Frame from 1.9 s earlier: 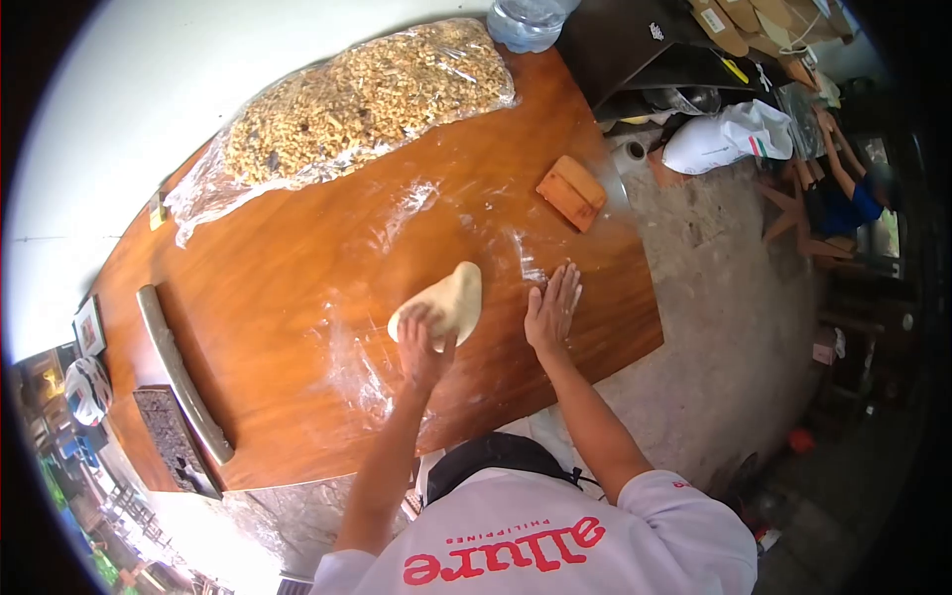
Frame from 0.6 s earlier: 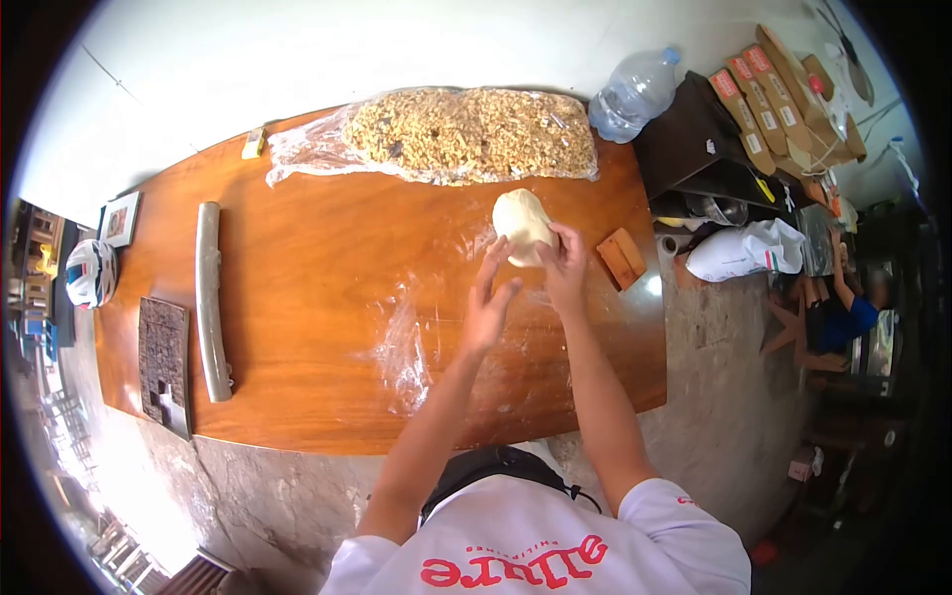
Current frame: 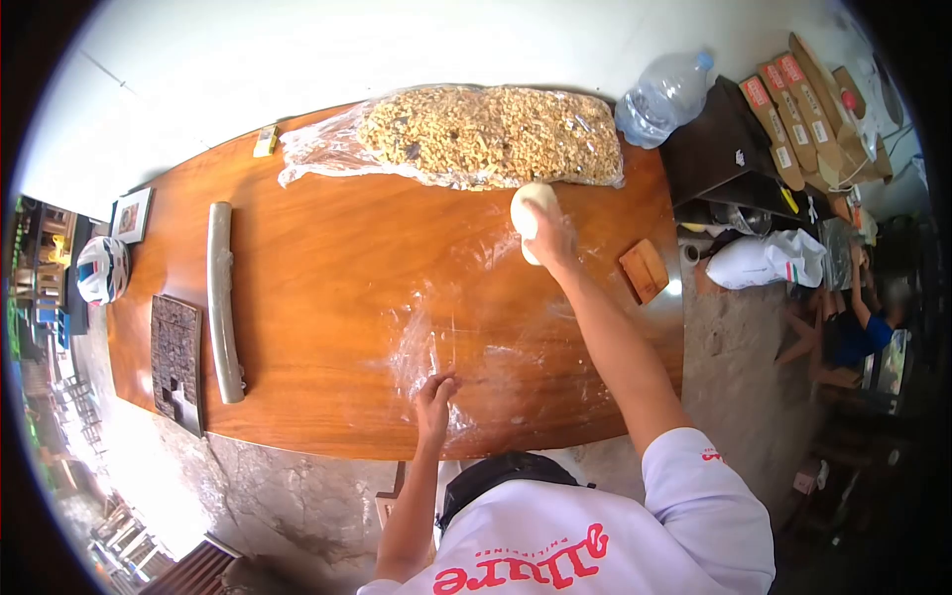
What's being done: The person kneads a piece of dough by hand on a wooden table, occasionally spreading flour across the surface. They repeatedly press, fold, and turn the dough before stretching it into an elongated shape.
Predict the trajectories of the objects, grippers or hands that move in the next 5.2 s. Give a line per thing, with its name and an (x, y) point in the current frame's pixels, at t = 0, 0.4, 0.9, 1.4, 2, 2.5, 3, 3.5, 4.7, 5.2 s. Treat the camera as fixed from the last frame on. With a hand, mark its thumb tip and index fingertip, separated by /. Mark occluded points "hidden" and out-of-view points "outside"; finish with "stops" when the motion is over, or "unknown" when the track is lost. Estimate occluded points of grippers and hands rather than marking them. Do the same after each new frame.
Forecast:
pale bread dough: (534, 219) (508, 354) (517, 358) (516, 357) (530, 322) (529, 366) (529, 373) (523, 312) (517, 391) (517, 340)
left hand: (448, 378)/(453, 370) (475, 371)/(483, 371) (495, 329)/(512, 321) (510, 361)/(502, 341) (507, 323)/(499, 303) (504, 338)/(500, 322) (512, 365)/(505, 351) (503, 274)/(491, 249) (518, 393)/(518, 372) (514, 314)/(505, 290)
right hand: (529, 238)/(535, 197) (514, 362)/(503, 334) (554, 368)/(567, 339) (512, 359)/(519, 344) (566, 269)/(561, 250) (504, 387)/(510, 363) (515, 371)/(521, 349) (513, 277)/(519, 253) (544, 392)/(548, 374) (527, 305)/(534, 283)

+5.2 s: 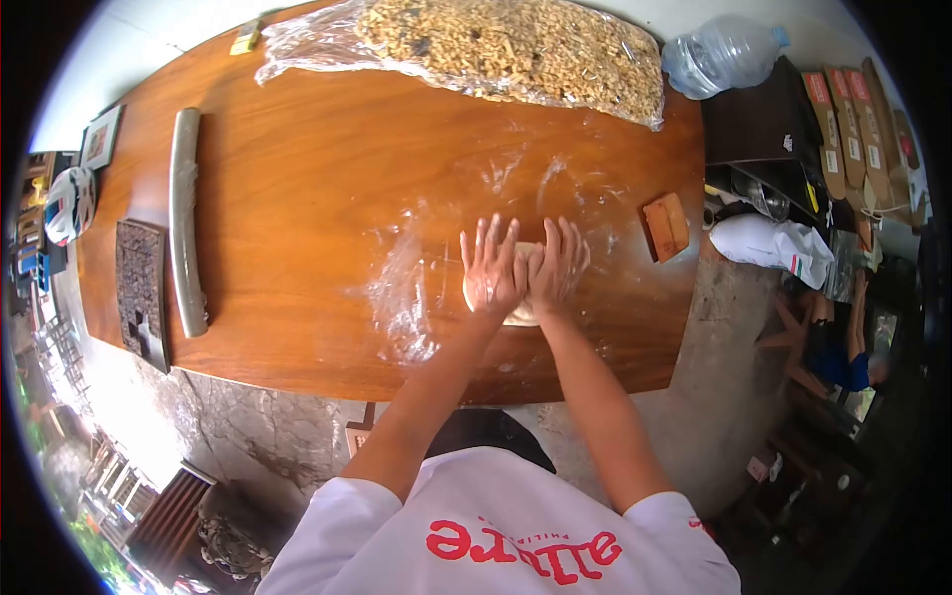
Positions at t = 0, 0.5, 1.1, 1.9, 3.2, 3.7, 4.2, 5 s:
pale bread dough: (521, 283) (532, 248) (448, 391) (390, 277) (457, 375) (496, 366) (543, 326) (530, 435)
left hand: (522, 253)/(514, 223) (526, 217)/(519, 191) (428, 391)/(419, 360) (343, 221)/(321, 204) (427, 373)/(427, 368) (482, 388)/(482, 354) (501, 321)/(492, 271) (416, 419)/(486, 365)
right hand: (538, 243)/(549, 219) (590, 202)/(591, 191) (455, 389)/(466, 371) (359, 224)/(351, 191) (478, 399)/(477, 384) (504, 354)/(536, 321) (602, 314)/(584, 292) (650, 398)/(621, 364)

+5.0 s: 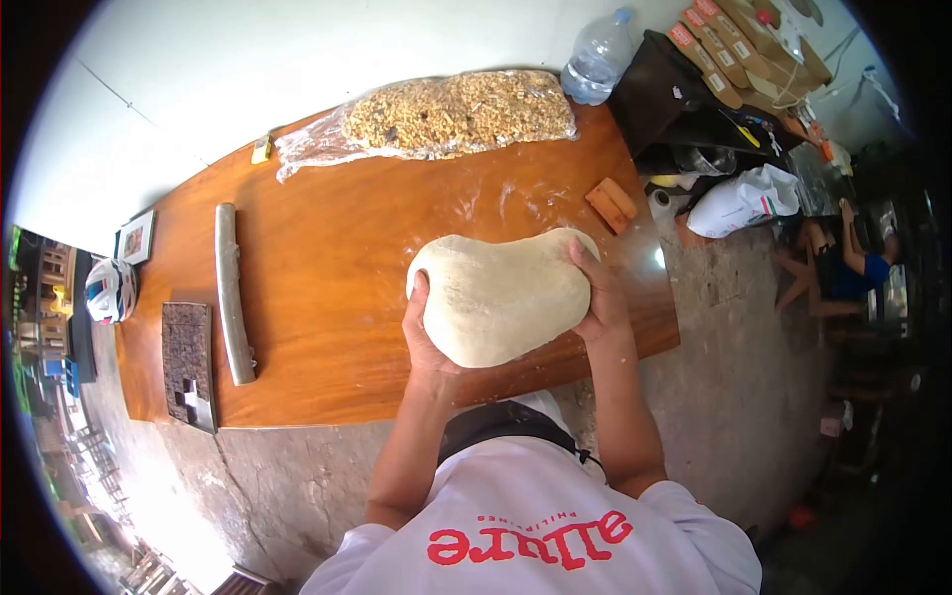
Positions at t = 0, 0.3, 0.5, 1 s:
pale bread dough: (500, 296) (512, 330) (516, 338) (521, 331)
left hand: (411, 274)/(453, 249) (392, 299)/(437, 272) (391, 303)/(427, 281) (388, 298)/(398, 284)
right hand: (572, 241)/(548, 237) (618, 279)/(594, 262) (636, 292)/(614, 272) (652, 284)/(639, 269)

